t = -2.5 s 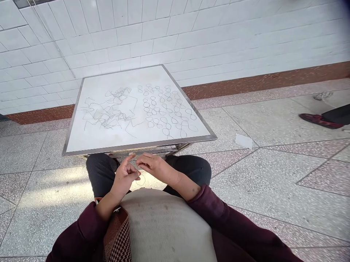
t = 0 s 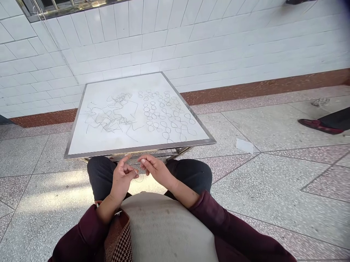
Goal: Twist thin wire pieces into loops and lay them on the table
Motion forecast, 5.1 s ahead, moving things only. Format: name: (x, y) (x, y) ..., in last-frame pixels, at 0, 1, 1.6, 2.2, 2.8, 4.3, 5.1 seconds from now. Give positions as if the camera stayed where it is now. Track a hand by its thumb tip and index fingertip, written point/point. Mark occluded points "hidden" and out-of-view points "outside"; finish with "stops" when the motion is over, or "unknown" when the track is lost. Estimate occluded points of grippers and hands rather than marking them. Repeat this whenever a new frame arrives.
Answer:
thin wire piece: (138, 171) (138, 171) (137, 164) (135, 148) (147, 111) hidden hidden
left hand: (139, 170)/(131, 156) (138, 168)/(132, 157) (138, 162)/(132, 154) (133, 145)/(129, 140) (107, 145)/(104, 141) (111, 147)/(111, 141) (113, 148)/(114, 142)
right hand: (141, 160)/(138, 162) (140, 164)/(137, 162) (137, 162)/(136, 157) (137, 145)/(137, 143) (148, 110)/(148, 108) (141, 139)/(138, 140) (132, 115)/(133, 116)

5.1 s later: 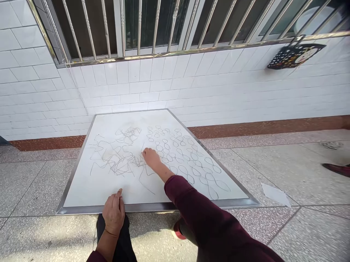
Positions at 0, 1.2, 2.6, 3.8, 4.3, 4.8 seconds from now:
thin wire piece: (143, 151) (138, 152) (148, 240) (150, 241) (155, 238) (156, 250)
left hand: (120, 198)/(121, 189) (120, 197)/(122, 188) (139, 241)/(149, 228) (147, 258)/(145, 219) (147, 250)/(130, 206) outside/(125, 218)
right hand: (142, 153)/(142, 154) (137, 148)/(140, 145) outside/(153, 258) (161, 244)/(154, 243) (161, 244)/(158, 247) (160, 250)/(157, 251)

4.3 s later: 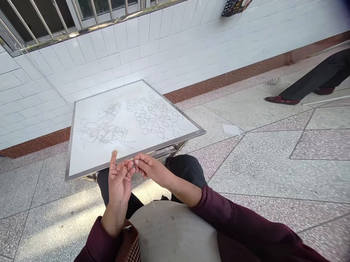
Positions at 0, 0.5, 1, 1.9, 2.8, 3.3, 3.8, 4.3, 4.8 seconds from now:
left hand: (126, 165)/(115, 152) (129, 167)/(108, 152) (132, 170)/(133, 164) (135, 173)/(151, 166) (131, 168)/(114, 151) (132, 170)/(119, 154) (128, 167)/(117, 155) (129, 167)/(118, 156) (125, 163)/(115, 155)
right hand: (134, 160)/(135, 165) (132, 161)/(133, 166) (132, 174)/(133, 175) (141, 172)/(142, 169) (137, 163)/(139, 166) (136, 161)/(140, 166) (134, 166)/(136, 167) (135, 168)/(132, 170) (135, 161)/(135, 166)

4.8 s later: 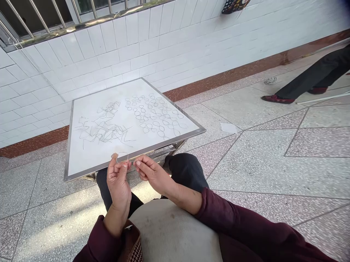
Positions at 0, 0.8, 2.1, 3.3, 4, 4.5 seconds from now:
thin wire piece: (131, 162) (131, 162) (137, 164) (135, 171) stops
left hand: (125, 163)/(116, 154) (127, 161)/(120, 153) (133, 169)/(129, 156) (135, 170)/(126, 154) (135, 169)/(126, 155) (136, 170)/(128, 157)
right hand: (136, 161)/(136, 166) (136, 161)/(134, 164) (139, 157)/(139, 161) (135, 166)/(137, 173) (135, 168)/(132, 169) (137, 165)/(135, 168)

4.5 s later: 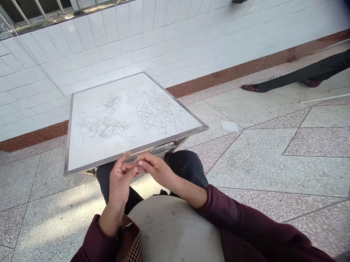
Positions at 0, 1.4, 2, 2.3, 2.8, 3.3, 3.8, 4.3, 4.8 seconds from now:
thin wire piece: (137, 165) (135, 164) (136, 167) (137, 170) (137, 173) (135, 173) (137, 175) (142, 184) (146, 190)
left hand: (138, 167)/(129, 153) (132, 165)/(125, 155) (133, 166)/(126, 156) (135, 167)/(128, 157) (134, 167)/(127, 156) (131, 167)/(125, 157) (134, 170)/(127, 158) (140, 178)/(127, 158) (144, 184)/(135, 163)
right hand: (139, 161)/(136, 164) (140, 166)/(132, 165) (137, 166)/(138, 170) (138, 165)/(140, 170) (139, 165)/(141, 171) (141, 165)/(140, 170) (140, 169)/(141, 174) (143, 165)/(137, 170) (147, 171)/(140, 174)

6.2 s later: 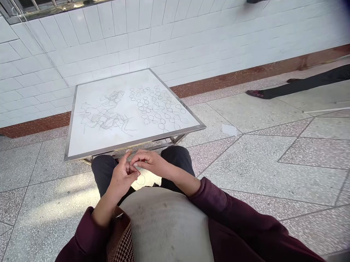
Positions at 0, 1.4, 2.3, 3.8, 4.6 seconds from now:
thin wire piece: (139, 176) (137, 173) (140, 173) (136, 167) (133, 166)
left hand: (140, 173)/(131, 151) (136, 168)/(127, 151) (140, 169)/(134, 153) (133, 165)/(131, 155) (133, 164)/(129, 154)
right hand: (133, 163)/(132, 166) (139, 155)/(136, 158) (138, 158)/(138, 161) (137, 159)/(137, 160) (134, 165)/(134, 163)

